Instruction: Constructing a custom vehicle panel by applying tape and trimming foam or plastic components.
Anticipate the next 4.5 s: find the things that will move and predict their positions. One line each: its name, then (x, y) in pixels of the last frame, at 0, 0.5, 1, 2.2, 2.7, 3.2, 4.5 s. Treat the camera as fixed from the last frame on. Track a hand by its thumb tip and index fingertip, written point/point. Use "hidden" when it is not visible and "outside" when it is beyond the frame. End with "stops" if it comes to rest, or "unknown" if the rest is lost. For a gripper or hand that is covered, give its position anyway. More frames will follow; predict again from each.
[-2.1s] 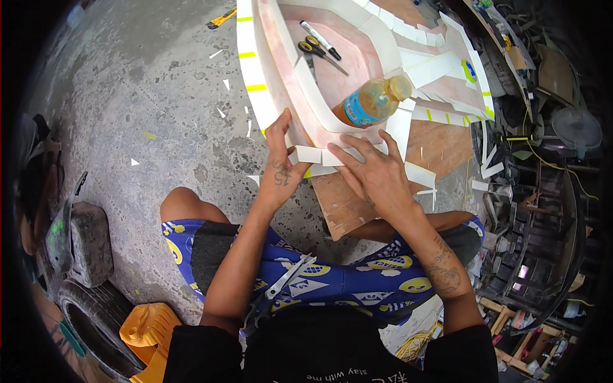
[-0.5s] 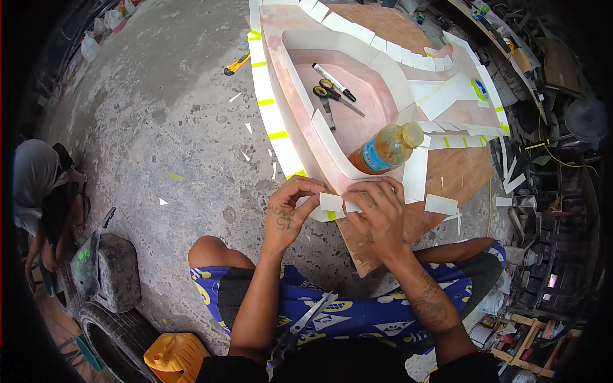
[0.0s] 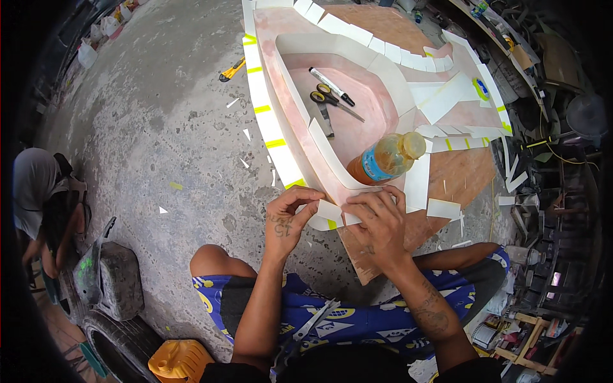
left hand: (318, 204)/(320, 195) (316, 206)/(318, 197) (316, 206)/(318, 198) (320, 206)/(321, 198) (320, 205)/(320, 199) (315, 195)/(314, 193) (296, 352)/(287, 340)
right hand: (349, 224)/(347, 208) (346, 227)/(343, 208) (346, 232)/(340, 211) (347, 229)/(338, 207) (348, 229)/(339, 208) (343, 222)/(337, 205) (337, 211)/(333, 196)

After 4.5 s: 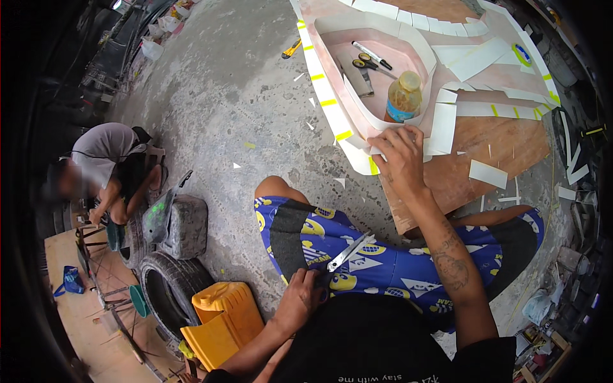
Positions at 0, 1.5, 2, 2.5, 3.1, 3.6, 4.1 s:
large black-handled scissors: (334, 264) (307, 195) (318, 178) (322, 173) (317, 173) stops
left hand: (324, 290)/(319, 275) (288, 218)/(286, 223) (301, 195)/(281, 210) (300, 187)/(289, 201) (296, 187)/(286, 200) (289, 186)/(286, 198) (295, 190)/(285, 201)
right hand: (376, 155)/(371, 140) (358, 158)/(352, 159) (353, 154)/(351, 154) stops

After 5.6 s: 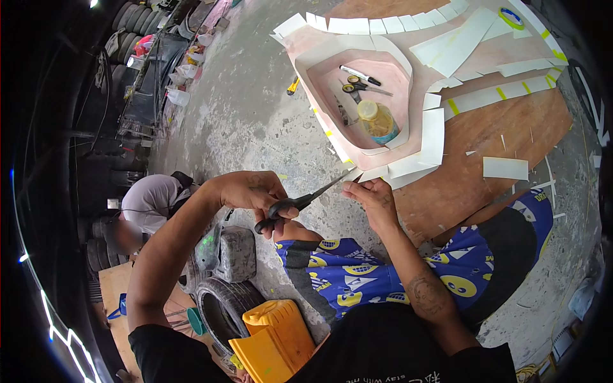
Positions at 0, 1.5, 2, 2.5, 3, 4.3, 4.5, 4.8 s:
large black-handled scissors: (304, 201) (332, 281) stops
white slit strip: (361, 175) (378, 167) (380, 167) (375, 171) (373, 177) stops
left hand: (295, 214)/(283, 225) (372, 165)/(372, 163) (371, 164)/(369, 162) (366, 165)/(364, 160) (363, 168)/(363, 162) (362, 168)/(360, 162) stops
right hand: (348, 185)/(350, 174) (380, 174)/(375, 159) (385, 172)/(375, 162) (381, 174)/(373, 165) (380, 182)/(369, 167) (375, 182)/(364, 166) stops

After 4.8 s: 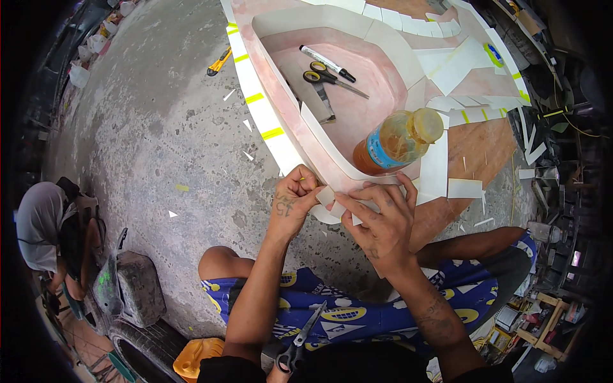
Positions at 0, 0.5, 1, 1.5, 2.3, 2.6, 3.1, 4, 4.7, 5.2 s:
white slit strip: (340, 208) (346, 202) (354, 192) (356, 191) (352, 197) (350, 196) (356, 187) (343, 194) (346, 194) (340, 198)
left hand: (326, 188)/(312, 186) (335, 192)/(322, 184) (342, 186)/(328, 181) (343, 185)/(330, 179) (339, 190)/(325, 182) (335, 191)/(320, 170) (344, 183)/(318, 160) (340, 194)/(328, 192) (344, 195)/(335, 186) (342, 199)/(330, 185)
right hand: (348, 214)/(339, 194) (362, 213)/(349, 190) (370, 207)/(353, 187) (367, 201)/(351, 182) (361, 209)/(350, 192) (359, 203)/(353, 186) (365, 194)/(359, 174) (362, 200)/(350, 185) (365, 203)/(353, 186) (394, 219)/(381, 219)

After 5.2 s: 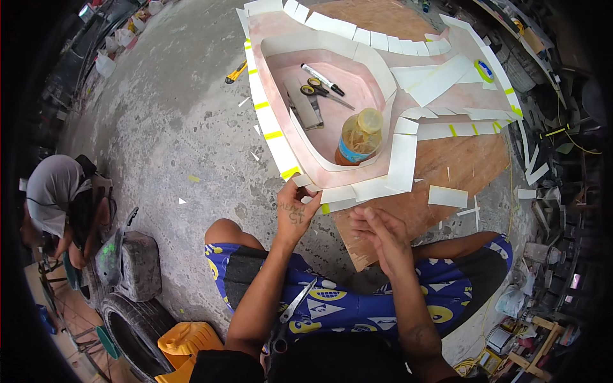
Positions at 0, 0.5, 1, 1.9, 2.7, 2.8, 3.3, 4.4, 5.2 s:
white slit strip: (324, 193) (317, 198) (319, 205) (326, 215) (321, 191) (321, 187) (315, 184) (318, 188) (323, 172)
left hand: (325, 194)/(316, 181) (337, 195)/(282, 171) (339, 203)/(297, 175) (335, 214)/(320, 196) (342, 187)/(290, 157) (342, 184)/(290, 154) (341, 182)/(292, 148) (338, 187)/(307, 159) (357, 171)/(311, 158)
right hand: (365, 212)/(356, 212) (355, 183)/(352, 184) (352, 192)/(357, 181) (354, 196)/(362, 187) (366, 200)/(356, 179) (363, 195)/(351, 176) (358, 184)/(344, 174) (361, 195)/(349, 179) (368, 173)/(353, 158)

